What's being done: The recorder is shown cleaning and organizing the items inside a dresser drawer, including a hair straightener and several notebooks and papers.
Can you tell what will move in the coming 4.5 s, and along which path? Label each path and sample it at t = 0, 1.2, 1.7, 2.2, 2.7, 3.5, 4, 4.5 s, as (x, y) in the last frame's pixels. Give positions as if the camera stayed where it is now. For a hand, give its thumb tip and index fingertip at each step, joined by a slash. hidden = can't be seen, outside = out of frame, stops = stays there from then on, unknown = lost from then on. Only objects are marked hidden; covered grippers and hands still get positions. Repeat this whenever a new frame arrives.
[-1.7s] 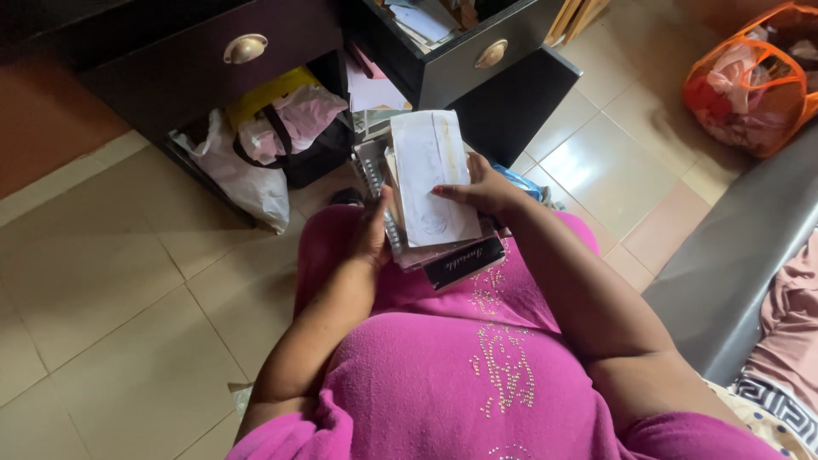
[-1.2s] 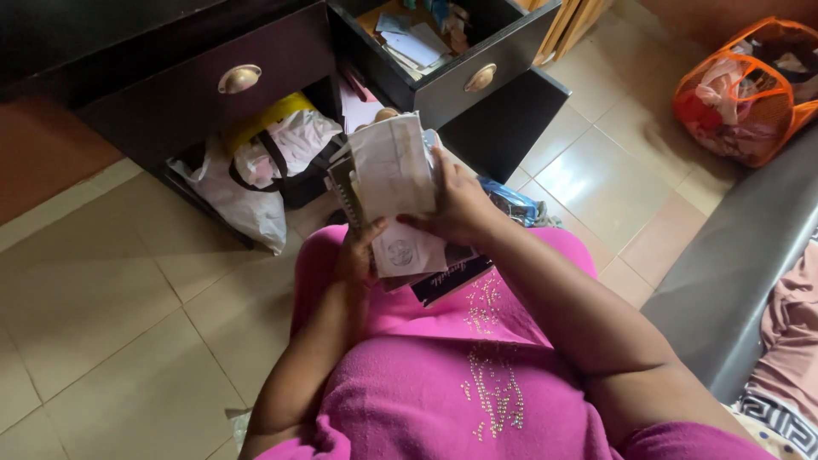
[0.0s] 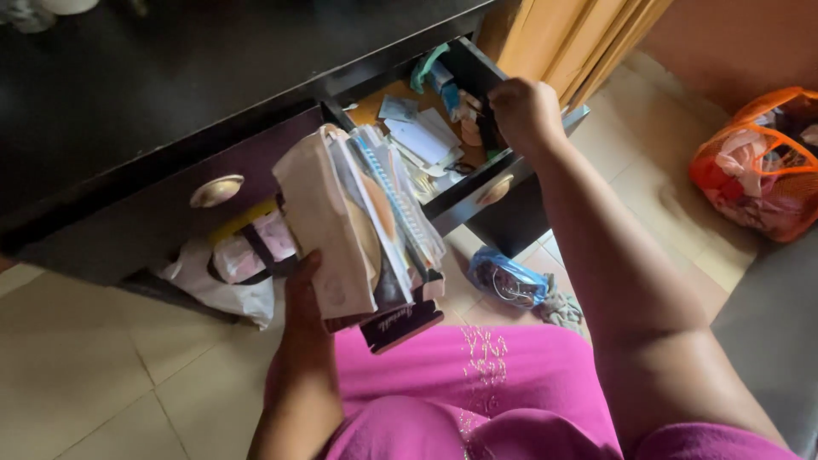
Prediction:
stack of papers, notebooks and packets: (362, 233) (346, 213) (354, 217) (367, 215) (366, 219) (362, 213) (354, 206) (352, 208)
bunch of white paper scraps with an orange tube: (419, 135) (409, 108) (429, 105) (422, 123) (423, 121) (620, 144) (515, 255) (426, 303)
left hand: (316, 257)/(329, 241) (299, 235)/(312, 223) (312, 231)/(326, 221) (322, 228)/(350, 222) (323, 231)/(351, 232) (323, 233)/(340, 221) (315, 235)/(336, 219) (313, 234)/(331, 221)
right hand: (497, 100)/(492, 96) (433, 130)/(426, 125) (449, 102)/(451, 99) (428, 133)/(433, 126) (438, 134)/(435, 103) (597, 161)/(636, 153) (520, 257)/(525, 254) (536, 207)/(540, 200)

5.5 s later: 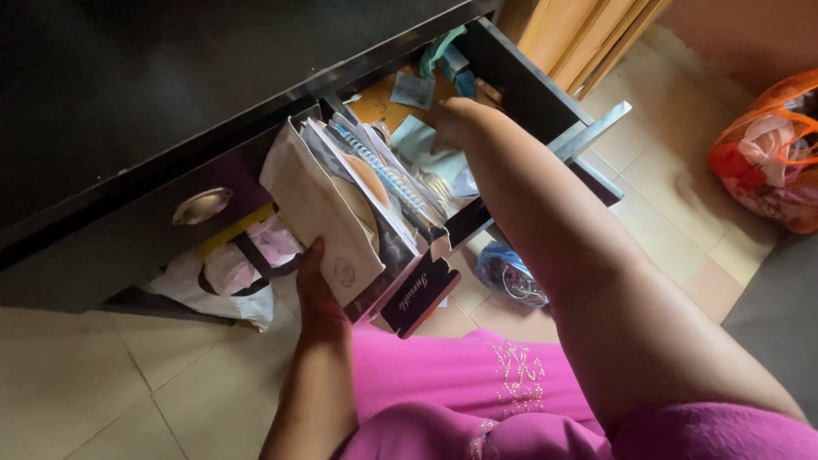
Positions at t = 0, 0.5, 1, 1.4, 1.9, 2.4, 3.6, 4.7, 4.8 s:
pale green booklet: (424, 146) (428, 122) (438, 91) (432, 102) (423, 100) (445, 117) (366, 226) (326, 249) (324, 244)
left hand: (317, 241)/(328, 232) (319, 248)/(327, 232) (326, 246)/(343, 234) (327, 249)/(344, 232) (323, 252)/(340, 235) (333, 248)/(351, 229) (337, 252)/(343, 227) (306, 244)/(329, 226) (303, 244)/(324, 225)
right hand: (434, 155)/(443, 119) (454, 111)/(449, 106) (469, 56)/(457, 59) (445, 78)/(446, 70) (437, 77)/(439, 71) (479, 95)/(471, 103) (372, 176)/(373, 170) (393, 158)/(420, 145) (392, 157)/(416, 147)

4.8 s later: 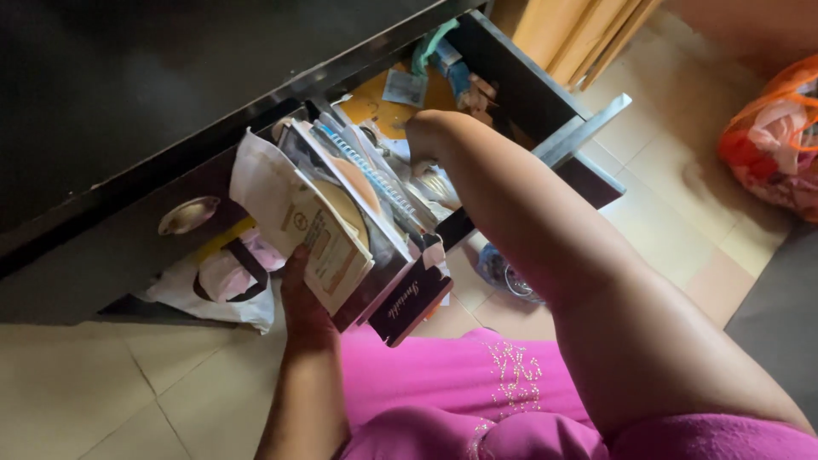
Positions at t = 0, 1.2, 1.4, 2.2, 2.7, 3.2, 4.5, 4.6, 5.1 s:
stack of papers, notebooks and packets: (343, 224) (344, 232) (351, 231) (355, 237) (359, 230) (367, 244) (354, 237) (350, 230) (341, 234)
pale green booklet: (322, 245) (324, 256) (332, 247) (343, 249) (342, 241) (349, 251) (334, 256) (328, 251) (318, 255)
slim plastic-wrapped pack of forks: (429, 180) (395, 118) (394, 109) (417, 107) (409, 118) (328, 87) (309, 23) stops
left hand: (300, 248)/(321, 227) (303, 257)/(325, 235) (308, 254)/(329, 234) (317, 254)/(336, 232) (317, 250)/(340, 230) (323, 254)/(362, 237) (314, 254)/(335, 233) (308, 248)/(327, 227) (300, 247)/(322, 233)
right hand: (390, 154)/(415, 143) (425, 127)/(422, 136) (409, 118)/(421, 127) (440, 113)/(453, 111) (462, 118)/(454, 103) (392, 80)/(377, 64) (450, 154)/(442, 129) (445, 154)/(433, 125) (420, 147)/(406, 123)

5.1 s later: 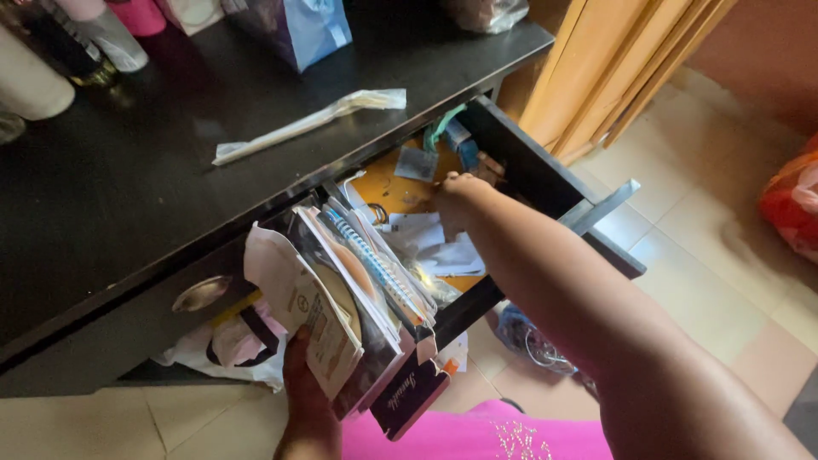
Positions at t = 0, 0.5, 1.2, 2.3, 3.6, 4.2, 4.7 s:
stack of papers, notebooks and packets: (348, 309) (342, 311) (348, 323) (358, 308) (365, 314) (349, 314) (345, 313)
pale green booklet: (323, 332) (316, 332) (323, 340) (334, 319) (343, 326) (327, 331) (324, 327)
plastic-wrapped gold spoons: (432, 285) (432, 285) (439, 272) (433, 200) (330, 138) stops
long pale blue stick: hidden hidden hidden (379, 226) (379, 226) (379, 205) (399, 187)
left hand: (304, 325)/(329, 307) (298, 330)/(322, 312) (304, 338)/(327, 314) (316, 324)/(343, 312) (321, 322)/(352, 308) (307, 328)/(333, 304) (302, 325)/(332, 305)
right hand: (433, 215)/(421, 191) (404, 241)/(394, 225) (425, 260)/(437, 249) (467, 202)/(461, 174) (419, 187)/(426, 180) (431, 223)/(431, 219) (458, 195)/(446, 183)

